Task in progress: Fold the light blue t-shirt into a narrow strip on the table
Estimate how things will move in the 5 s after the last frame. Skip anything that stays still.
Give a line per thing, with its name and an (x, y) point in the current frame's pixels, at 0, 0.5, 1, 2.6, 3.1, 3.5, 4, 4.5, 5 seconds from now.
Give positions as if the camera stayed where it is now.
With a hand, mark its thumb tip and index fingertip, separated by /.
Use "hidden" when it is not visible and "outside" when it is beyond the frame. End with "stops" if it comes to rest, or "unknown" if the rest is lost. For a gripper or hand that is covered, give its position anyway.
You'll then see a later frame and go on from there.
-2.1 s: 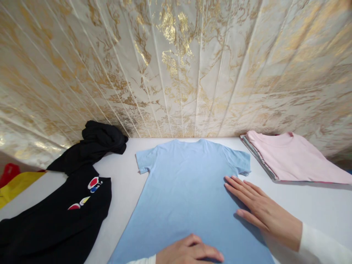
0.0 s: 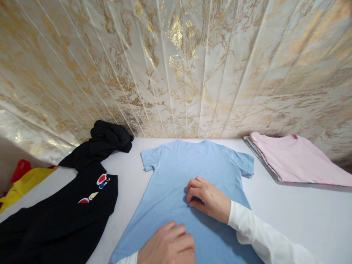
light blue t-shirt: (194, 201) (193, 201) (193, 201) (193, 195) (193, 196) (193, 198) (190, 180) stops
right hand: (191, 203)/(189, 204) (191, 198)/(189, 202) (187, 195)/(188, 199) (190, 191)/(190, 197) (188, 194)/(186, 197) (194, 192)/(182, 188) (203, 210)/(188, 214) (194, 210)/(185, 189) (192, 221)/(180, 205)

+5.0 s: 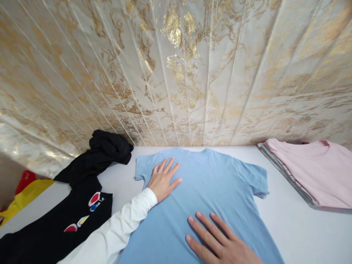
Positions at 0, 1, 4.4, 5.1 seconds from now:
left hand: (182, 181)/(181, 166) (185, 176)/(177, 160) unknown
right hand: outside/(185, 240) (214, 180)/(216, 162) unknown

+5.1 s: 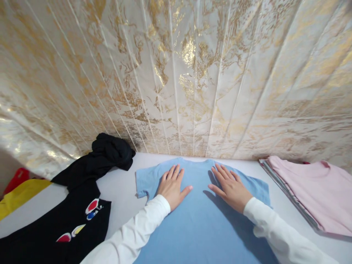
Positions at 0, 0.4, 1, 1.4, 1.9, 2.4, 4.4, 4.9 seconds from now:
left hand: (190, 185)/(183, 169) (187, 179)/(181, 164) (189, 232)/(189, 196) (200, 247)/(195, 202) outside/(199, 210) outside/(178, 241) unknown
right hand: (209, 186)/(211, 170) (209, 174)/(213, 163) (217, 232)/(212, 199) (211, 238)/(204, 201) (211, 238)/(207, 203) outside/(212, 239) outside/(159, 241) (159, 224)/(157, 195)

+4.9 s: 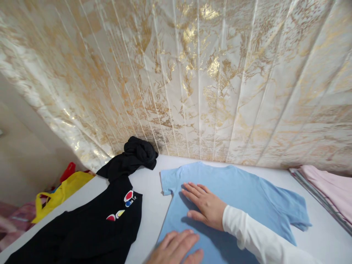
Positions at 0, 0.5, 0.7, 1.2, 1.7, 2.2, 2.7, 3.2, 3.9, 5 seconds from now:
light blue t-shirt: (225, 216) (225, 216) (225, 216) (225, 216) (225, 216) (225, 216) (233, 201) (234, 200) (229, 201) (224, 209)
right hand: (186, 219)/(181, 194) (187, 187)/(185, 172) (202, 191)/(202, 174) (218, 192)/(217, 176) (242, 202)/(243, 183) (262, 194)/(258, 180) (288, 188)/(294, 190) (297, 192)/(300, 194) (294, 213)/(289, 215) (299, 217)/(317, 228)

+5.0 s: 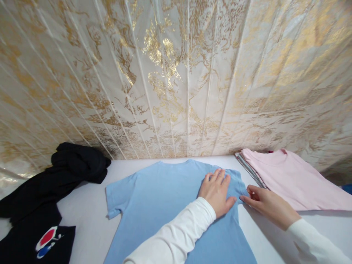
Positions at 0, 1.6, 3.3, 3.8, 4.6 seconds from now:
left hand: (238, 198)/(230, 177) (227, 194)/(226, 186) (227, 245)/(225, 231) (164, 185)/(159, 170) (116, 184)/(114, 182)
right hand: (241, 196)/(251, 201) (226, 182)/(229, 169) (201, 187)/(203, 169) (210, 188)/(215, 171) (131, 236)/(132, 204)

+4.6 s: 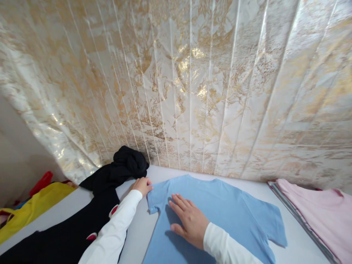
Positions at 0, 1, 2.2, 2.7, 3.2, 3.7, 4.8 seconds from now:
left hand: (153, 185)/(151, 183) (155, 208)/(153, 205) (146, 210)/(147, 201) (148, 212)/(158, 196) (163, 196)/(170, 183) (174, 200)/(169, 183) (183, 196)/(182, 181)
right hand: (170, 229)/(168, 203) (158, 234)/(159, 204) (156, 239)/(154, 211) (156, 239)/(155, 211) (171, 210)/(171, 189) (180, 205)/(183, 190) (232, 208)/(230, 192)

